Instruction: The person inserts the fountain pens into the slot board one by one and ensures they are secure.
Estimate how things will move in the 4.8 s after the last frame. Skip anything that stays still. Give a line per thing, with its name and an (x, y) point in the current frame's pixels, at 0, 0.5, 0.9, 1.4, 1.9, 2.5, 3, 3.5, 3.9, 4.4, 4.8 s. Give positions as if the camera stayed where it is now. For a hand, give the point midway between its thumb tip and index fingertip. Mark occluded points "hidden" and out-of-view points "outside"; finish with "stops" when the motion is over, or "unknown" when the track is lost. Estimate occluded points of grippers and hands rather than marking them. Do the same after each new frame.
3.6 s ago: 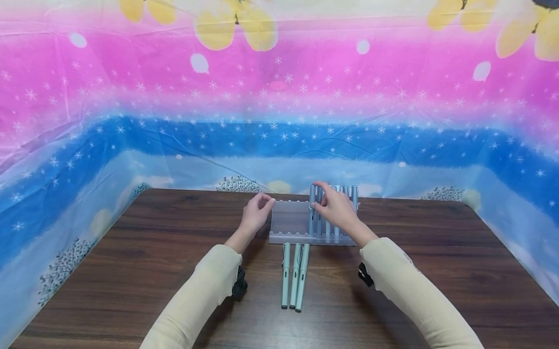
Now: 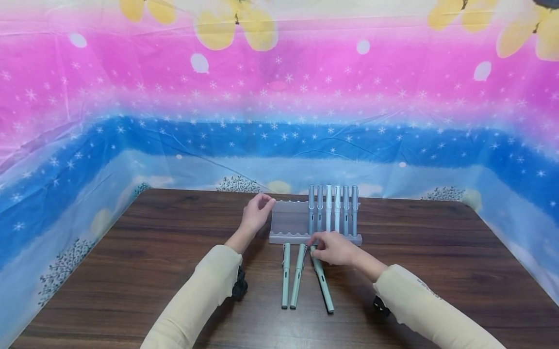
mint green fountain pen: (322, 279) (321, 280) (323, 280) (329, 274) (329, 270) (325, 262) (318, 250) (313, 228) (311, 217) (309, 208) (307, 212)
right hand: (303, 245) (301, 250) (303, 249) (306, 241) (309, 236) (310, 227) (307, 215) (305, 198) (303, 189) (305, 184) (303, 189)

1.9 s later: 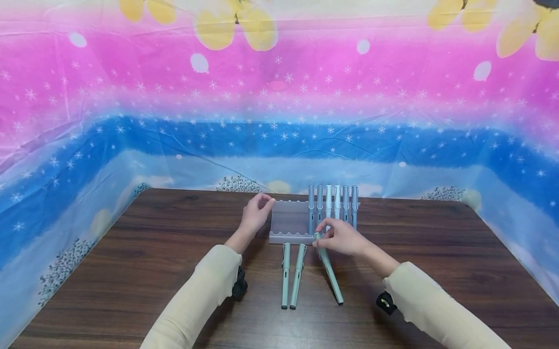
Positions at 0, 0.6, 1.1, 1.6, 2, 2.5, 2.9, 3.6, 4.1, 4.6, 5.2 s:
mint green fountain pen: (329, 269) (325, 262) (318, 250) (313, 228) (311, 216) (309, 208) (307, 212) stops
right hand: (309, 235) (309, 226) (306, 215) (305, 198) (303, 189) (305, 183) (303, 189) (297, 192) stops

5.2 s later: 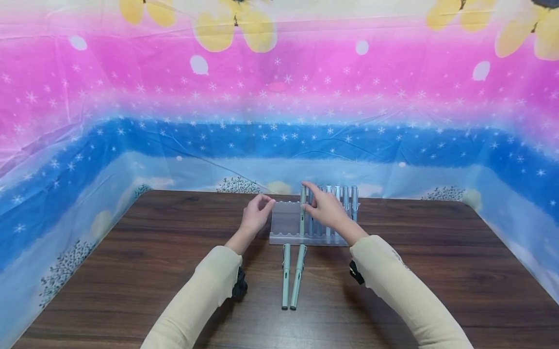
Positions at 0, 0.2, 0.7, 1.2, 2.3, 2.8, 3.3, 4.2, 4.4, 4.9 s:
mint green fountain pen: (298, 277) (298, 277) (298, 277) (298, 277) (298, 277) (298, 277) (296, 278) (299, 262) (301, 257) (309, 249)
right hand: (295, 193) (295, 192) (296, 191) (301, 202) (300, 244) (299, 246) (304, 251) (313, 243) (314, 238) (314, 221)

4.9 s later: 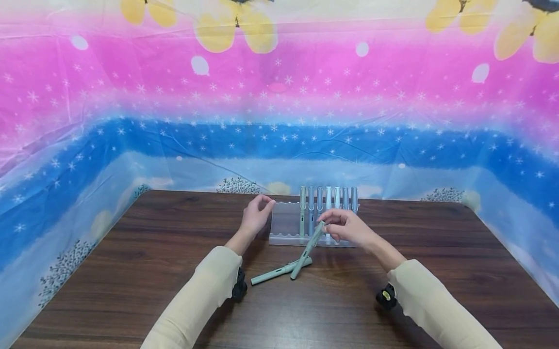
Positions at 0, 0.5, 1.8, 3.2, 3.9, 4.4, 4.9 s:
mint green fountain pen: (308, 249) (313, 247) (302, 210) (296, 212) stops
right hand: (314, 222) (311, 212) (297, 182) (290, 189) (287, 196) stops

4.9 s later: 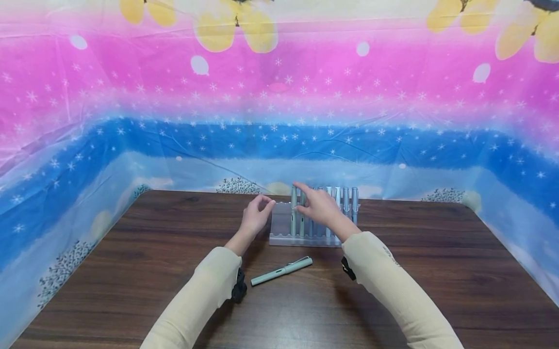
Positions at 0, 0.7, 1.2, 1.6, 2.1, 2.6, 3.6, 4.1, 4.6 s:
mint green fountain pen: (282, 271) (282, 271) (282, 271) (282, 271) (282, 271) (282, 272) (288, 265) (290, 260) (300, 265)
right hand: (288, 194) (288, 193) (290, 202) (295, 221) (298, 248) (296, 256) (299, 246) (301, 234) (302, 233)

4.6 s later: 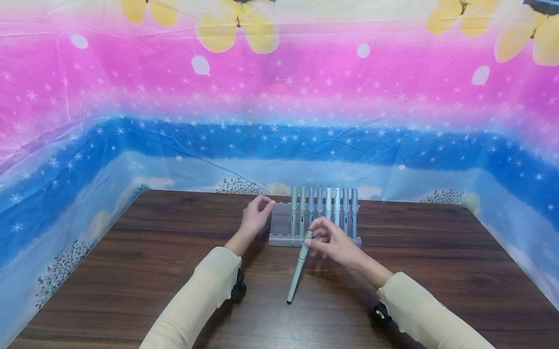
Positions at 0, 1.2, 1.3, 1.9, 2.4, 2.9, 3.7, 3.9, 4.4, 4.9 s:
mint green fountain pen: (300, 266) (295, 229) (293, 224) (291, 209) (289, 213) stops
right hand: (302, 233) (290, 199) (289, 195) (288, 184) (285, 189) (283, 190) stops

